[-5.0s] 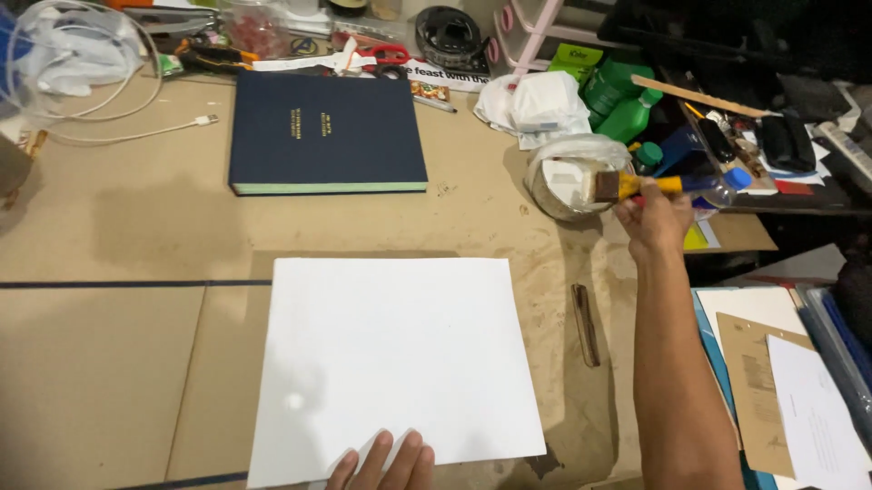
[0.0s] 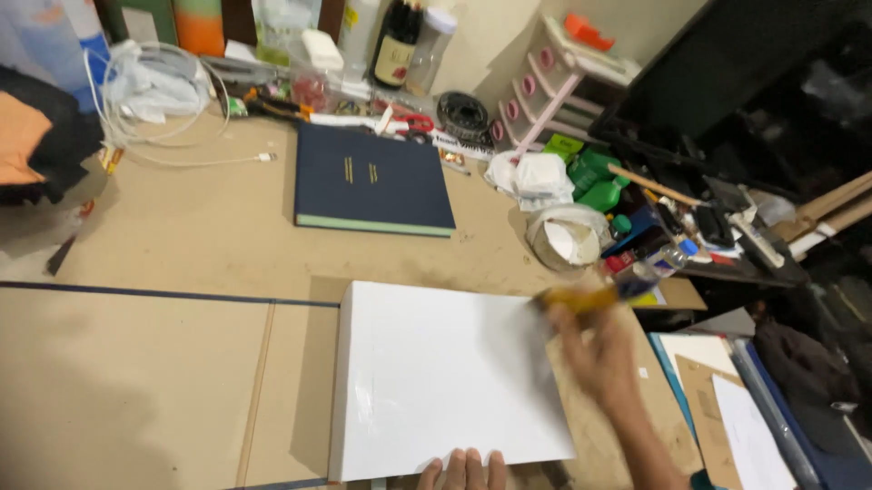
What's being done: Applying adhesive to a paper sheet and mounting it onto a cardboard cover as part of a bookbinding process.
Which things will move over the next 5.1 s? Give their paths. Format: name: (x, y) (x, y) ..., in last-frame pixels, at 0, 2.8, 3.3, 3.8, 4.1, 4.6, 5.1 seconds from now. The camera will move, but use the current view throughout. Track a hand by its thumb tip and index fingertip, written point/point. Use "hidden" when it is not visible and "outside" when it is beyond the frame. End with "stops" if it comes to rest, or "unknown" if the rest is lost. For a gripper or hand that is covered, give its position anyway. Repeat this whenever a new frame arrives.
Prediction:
yellow and blue glue brush: (599, 297) (376, 370) (641, 222) (598, 221) (598, 221) (625, 227) (593, 224)
right hand: (552, 327)/(559, 305) (372, 398)/(367, 382) (612, 221)/(614, 215) (584, 227)/(590, 222) (577, 227)/(595, 250) (605, 230)/(611, 232) (577, 228)/(583, 227)

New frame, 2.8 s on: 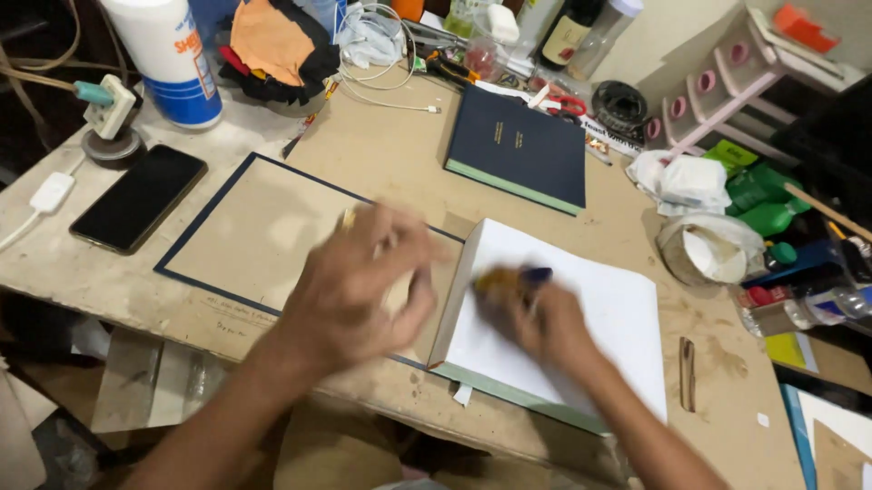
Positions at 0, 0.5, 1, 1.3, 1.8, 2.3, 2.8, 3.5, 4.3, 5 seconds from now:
yellow and blue glue brush: (507, 280) (820, 248) (759, 244) (760, 242) (794, 257) (751, 247) (764, 251) (564, 393) (502, 321) (654, 361)
left hand: (421, 290)/(432, 277) (455, 194)/(476, 185) unknown
right hand: (500, 298)/(494, 291) (780, 238)/(785, 234) (739, 246)/(747, 242) (730, 242)/(745, 272) (766, 255)/(773, 260) (729, 246)/(736, 248) (744, 258)/(750, 257) (557, 391)/(540, 386) (502, 338)/(491, 332) (608, 372)/(592, 361)

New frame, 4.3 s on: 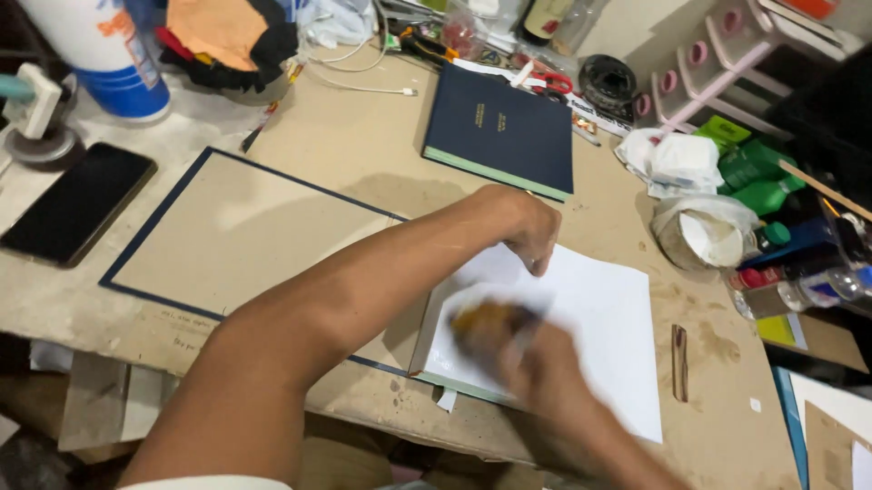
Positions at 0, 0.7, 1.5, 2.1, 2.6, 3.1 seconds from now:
yellow and blue glue brush: (488, 317) (653, 355) (605, 277) (683, 327) (864, 438) (708, 413)
left hand: (529, 250)/(539, 275) (535, 250)/(546, 277) (543, 271)/(542, 266) (575, 331)/(581, 272) (567, 308)/(572, 293) (569, 318)/(585, 298)
right hand: (488, 336)/(476, 330) (603, 369)/(586, 357) (586, 289)/(574, 295) (661, 326)/(623, 356) (785, 430)/(756, 438) (672, 418)/(664, 423)

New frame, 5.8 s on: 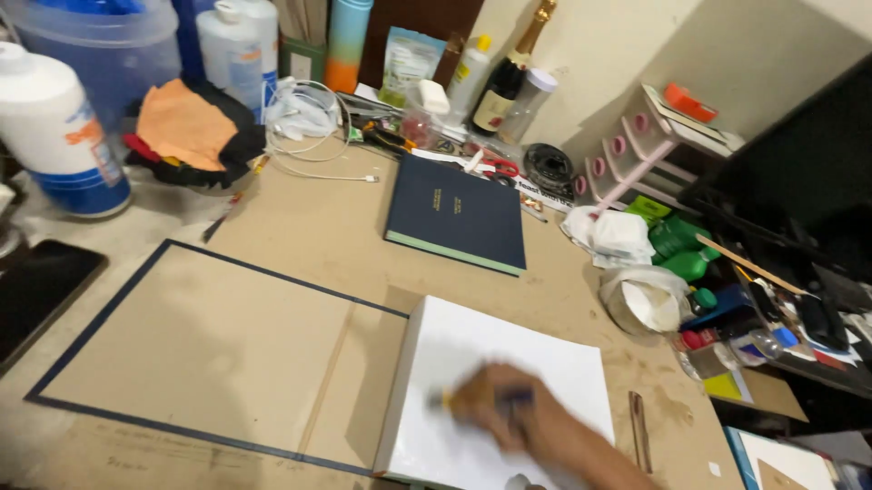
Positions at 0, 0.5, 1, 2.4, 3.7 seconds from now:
yellow and blue glue brush: (480, 399) (470, 316) (488, 389) outside (605, 299)
right hand: (472, 407)/(481, 417) (460, 331)/(461, 340) (467, 409)/(460, 391) outside (573, 314)/(572, 301)

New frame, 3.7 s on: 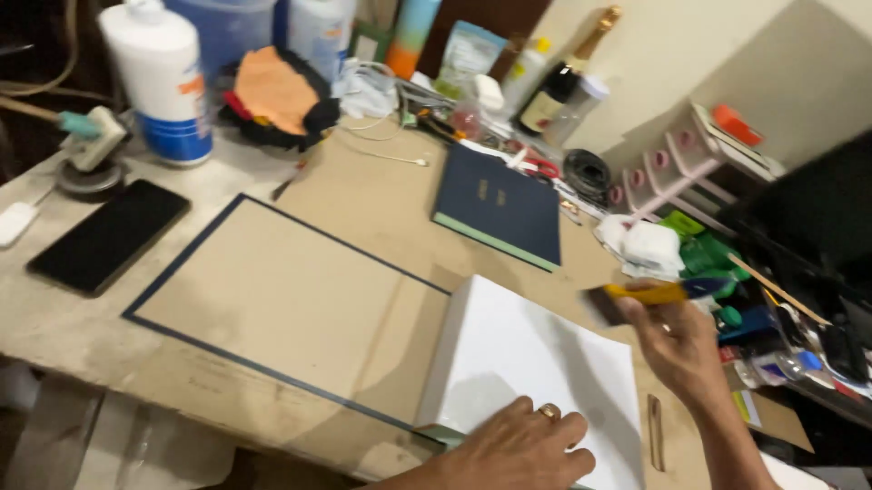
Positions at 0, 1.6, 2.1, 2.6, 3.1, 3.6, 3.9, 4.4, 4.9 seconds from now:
yellow and blue glue brush: (654, 294) (735, 313) (723, 300) (708, 302) (773, 336) (535, 238) (395, 309) (387, 366) (411, 232)
right hand: (623, 304)/(620, 293) (714, 309)/(721, 309) (692, 298)/(701, 310) (689, 302)/(693, 304) (763, 323)/(759, 332) (517, 264)/(514, 254) (397, 330)/(408, 328) (424, 359)/(398, 347) (416, 260)/(426, 265)

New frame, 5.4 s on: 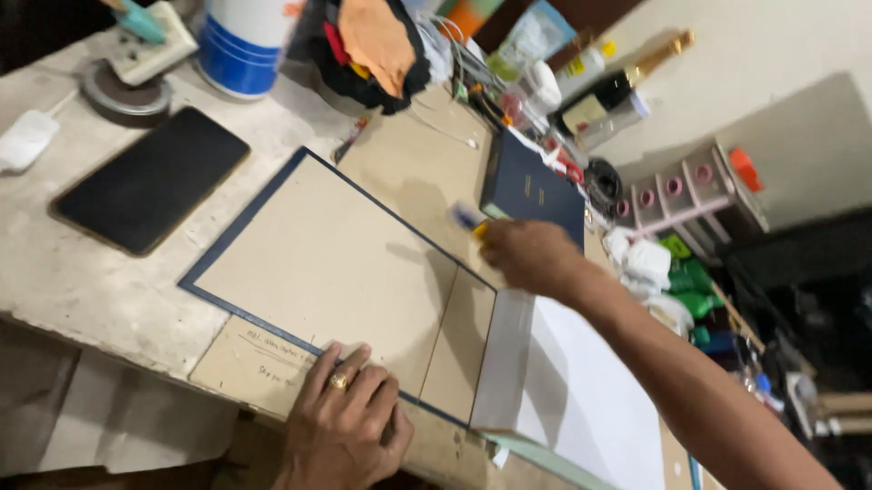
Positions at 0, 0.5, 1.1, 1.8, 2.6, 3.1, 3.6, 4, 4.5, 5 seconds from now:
yellow and blue glue brush: (482, 233) (453, 312) (454, 353) (454, 337) (482, 248) (486, 267) (462, 316) (478, 324) (536, 278) (515, 265)
left hand: (393, 409)/(392, 389) (356, 374)/(372, 363) (344, 358)/(361, 342) (349, 356)/(362, 336) (342, 357)/(354, 343) (341, 357)/(353, 350) (336, 358)/(353, 346) (341, 355)/(357, 345) (338, 351)/(356, 350) (320, 349)/(345, 346)
right hand: (493, 253)/(495, 251) (483, 345)/(461, 333) (486, 355)/(477, 368) (468, 379)/(483, 390) (485, 278)/(494, 280) (495, 290)/(502, 282) (489, 313)/(480, 320) (510, 351)/(482, 348) (518, 296)/(521, 280) (502, 280)/(512, 270)

